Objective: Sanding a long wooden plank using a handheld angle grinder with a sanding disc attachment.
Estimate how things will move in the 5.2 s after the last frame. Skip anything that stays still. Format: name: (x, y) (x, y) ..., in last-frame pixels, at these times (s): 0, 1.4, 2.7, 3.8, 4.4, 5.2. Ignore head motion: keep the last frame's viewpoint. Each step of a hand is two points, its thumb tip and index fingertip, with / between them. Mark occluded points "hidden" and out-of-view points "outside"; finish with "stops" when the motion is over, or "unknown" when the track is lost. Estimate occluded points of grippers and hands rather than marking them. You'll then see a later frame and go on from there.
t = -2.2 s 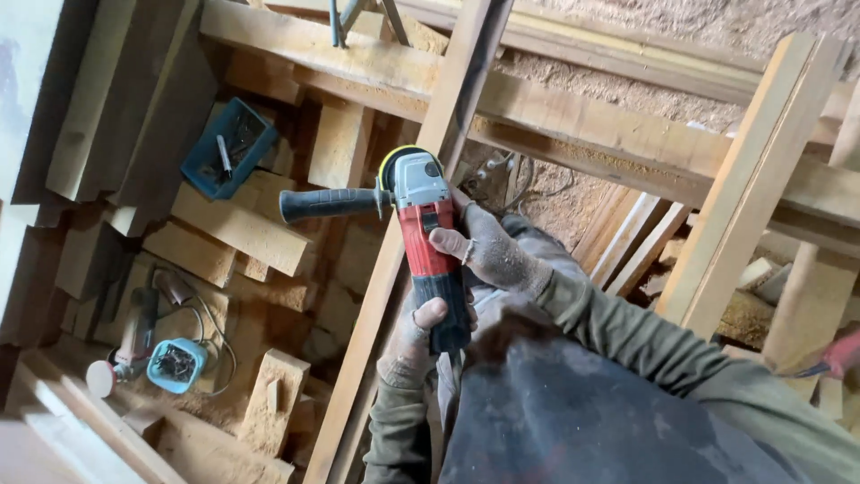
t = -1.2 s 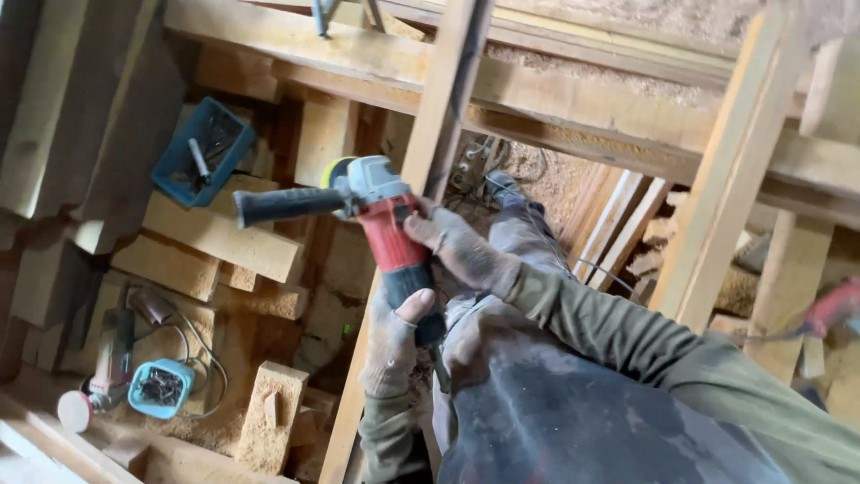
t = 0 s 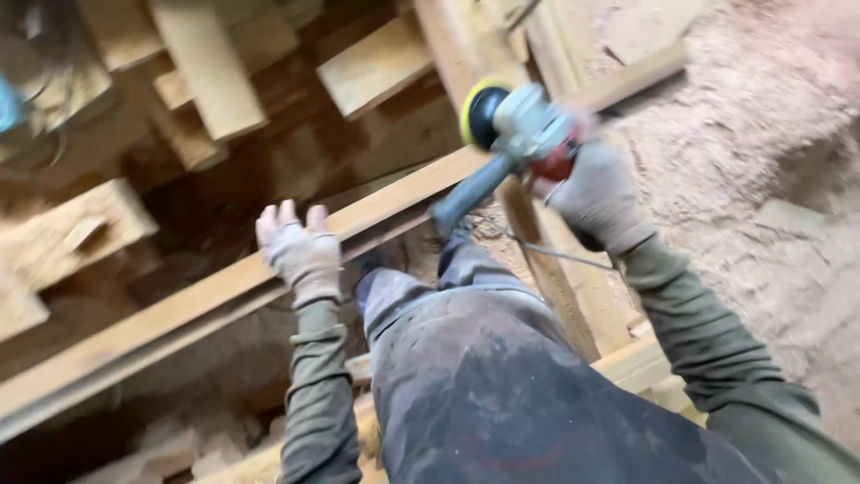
red and grey angle grinder with yellow sanding disc: (544, 145) (590, 136) (620, 118) (451, 207) (585, 146) (745, 69)
long wooden plank with stepped edge: (352, 231) (397, 224) (375, 239) (368, 249) stops
left hand: (328, 209)/(301, 201) (318, 191)/(325, 220) (319, 179)/(330, 186) (416, 249)/(407, 225) (536, 178)/(527, 155) (697, 75)/(676, 70)
right hand: (541, 188)/(567, 123) (588, 153)/(618, 123) (605, 145)/(642, 108) (464, 235)/(471, 183) (580, 177)/(608, 132) (715, 102)/(766, 67)

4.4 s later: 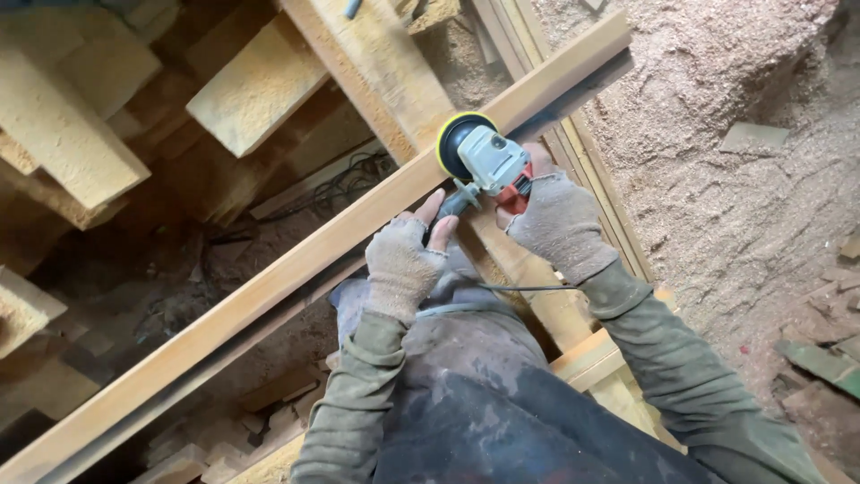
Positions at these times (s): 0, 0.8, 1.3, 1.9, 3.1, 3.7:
red and grey angle grinder with yellow sanding disc: (503, 175) (674, 50) (456, 210) (170, 416) (115, 453) outside
left hand: (455, 222)/(441, 193) (618, 71)/(597, 57) (405, 255)/(397, 225) (159, 465)/(138, 447) outside/(80, 467) outside
right hand: (503, 211)/(527, 151) (644, 90)/(698, 42) (457, 238)/(480, 188) (213, 436)/(176, 388) outside/(117, 441) outside

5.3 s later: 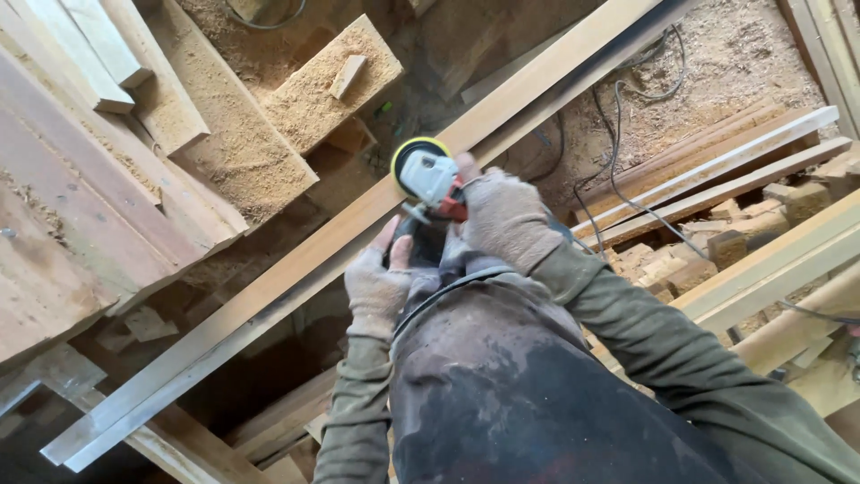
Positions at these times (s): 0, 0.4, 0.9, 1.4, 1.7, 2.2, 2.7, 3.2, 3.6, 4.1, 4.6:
red and grey angle grinder with yellow sanding disc: (442, 191) (549, 112) (600, 183) (399, 326) (387, 290) (361, 293) (420, 244) (417, 231) (263, 355) (305, 328) (395, 261)
left hand: (409, 239)/(395, 217) (498, 161)/(477, 135) (233, 359)/(265, 334) (250, 371)/(275, 352) (308, 359)/(297, 338) (341, 339)/(329, 317) (392, 287)/(377, 262) (393, 278)/(377, 253) (272, 399)/(254, 384) (299, 370)/(285, 350) (376, 299)/(366, 273)
right hand: (462, 229)/(461, 161) (553, 146)/(573, 91) (583, 210)/(574, 172) (406, 350)/(415, 311) (400, 315)/(404, 272) (380, 316)/(375, 274) (426, 281)/(436, 231) (425, 267)/(435, 220) (286, 382)/(265, 344) (321, 356)/(311, 314) (401, 292)/(415, 255)

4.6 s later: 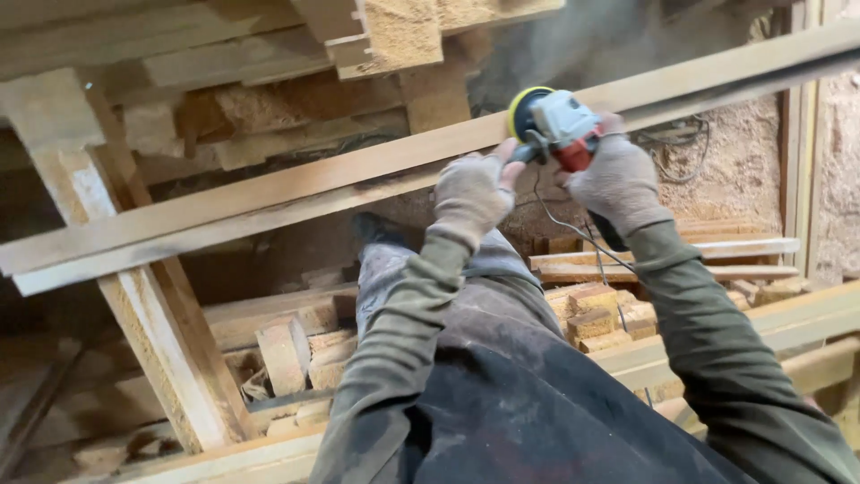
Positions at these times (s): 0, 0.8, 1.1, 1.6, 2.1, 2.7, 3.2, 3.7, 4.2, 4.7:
red and grey angle grinder with yellow sanding disc: (567, 134) (208, 214) (155, 225) (360, 183) (165, 215) outside outside outside outside (68, 250)
left hand: (518, 170)/(512, 144) (211, 275)/(197, 257) (172, 289)/(157, 271) (344, 242)/(331, 223) (170, 281)/(154, 262) (20, 330)/(4, 314) outside outside outside (43, 313)/(24, 289)
right hand: (556, 168)/(594, 135) (243, 237)/(212, 189) (201, 244)/(158, 200) (381, 213)/(375, 155) (202, 230)/(178, 178) (38, 287)/outside (38, 280)/outside (22, 292)/outside (11, 293)/outside (118, 273)/(102, 215)

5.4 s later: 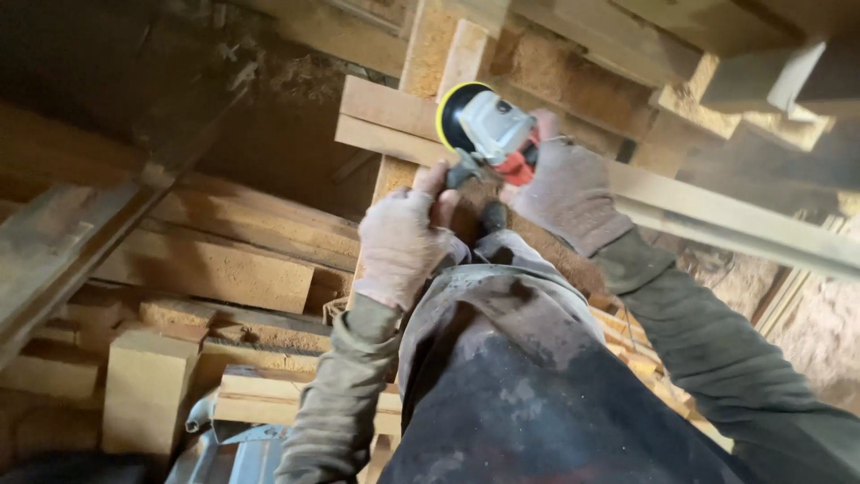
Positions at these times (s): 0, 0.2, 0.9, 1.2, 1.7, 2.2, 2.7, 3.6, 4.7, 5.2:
red and grey angle grinder with yellow sanding disc: (505, 141) (495, 135) (515, 149) (443, 112) (438, 121) (542, 157) (451, 119) (407, 111) (482, 140) (503, 133)
left hand: (454, 196)/(448, 163) (445, 192)/(438, 157) (460, 203)/(454, 169) (391, 173)/(382, 140) (392, 183)/(383, 149) (485, 201)/(484, 167) (402, 180)/(394, 147) (364, 178)/(353, 142) (437, 200)/(426, 168) (455, 192)/(446, 158)
right hand: (502, 185)/(533, 126) (498, 181)/(524, 117) (508, 193)/(537, 130) (447, 155)/(471, 90) (450, 164)/(468, 97) (533, 202)/(570, 140) (460, 161)/(482, 102) (394, 158)/(437, 94) (488, 189)/(507, 121) (502, 180)/(529, 114)

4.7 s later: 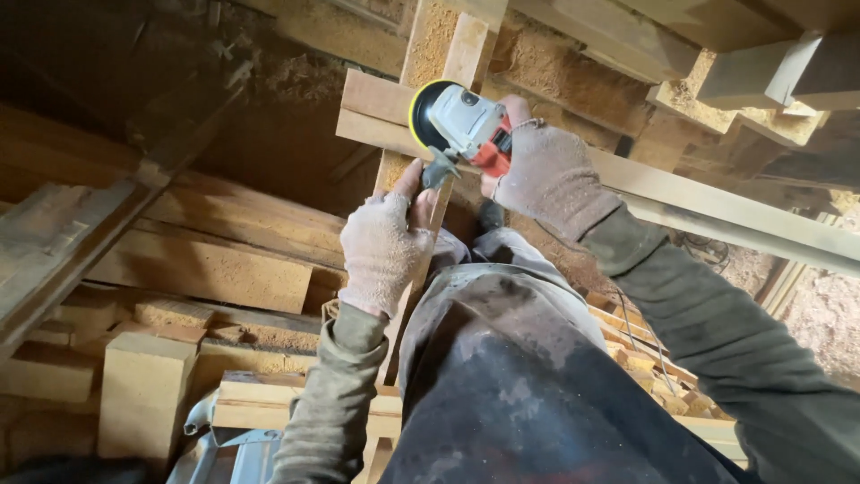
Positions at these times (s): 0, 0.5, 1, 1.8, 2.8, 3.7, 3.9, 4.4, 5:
red and grey angle grinder with yellow sanding disc: (477, 134) (498, 127) (397, 99) (614, 181) (525, 155) (633, 245) (624, 278) (517, 251) (458, 222)
long wooden plank with stepped edge: (645, 192) (645, 192) (645, 192) (645, 192) (645, 192) (631, 179) (672, 198) (606, 189) (606, 189)
left hand: (433, 196)/(422, 164) (451, 188)/(441, 153) (357, 172)/(342, 136) (560, 211)/(558, 182) (474, 204)/(468, 169) (333, 54)/(320, 38) (369, 63)/(355, 72) (372, 108)/(370, 131) (405, 251)/(405, 241)
right hand: (483, 185)/(501, 115) (497, 175)/(524, 108) (409, 141)/(424, 80) (598, 216)/(633, 188) (523, 199)/(546, 138) (611, 271)/(661, 234) (604, 308)/(656, 269) (525, 286)/(546, 228) (464, 259)/(485, 195)

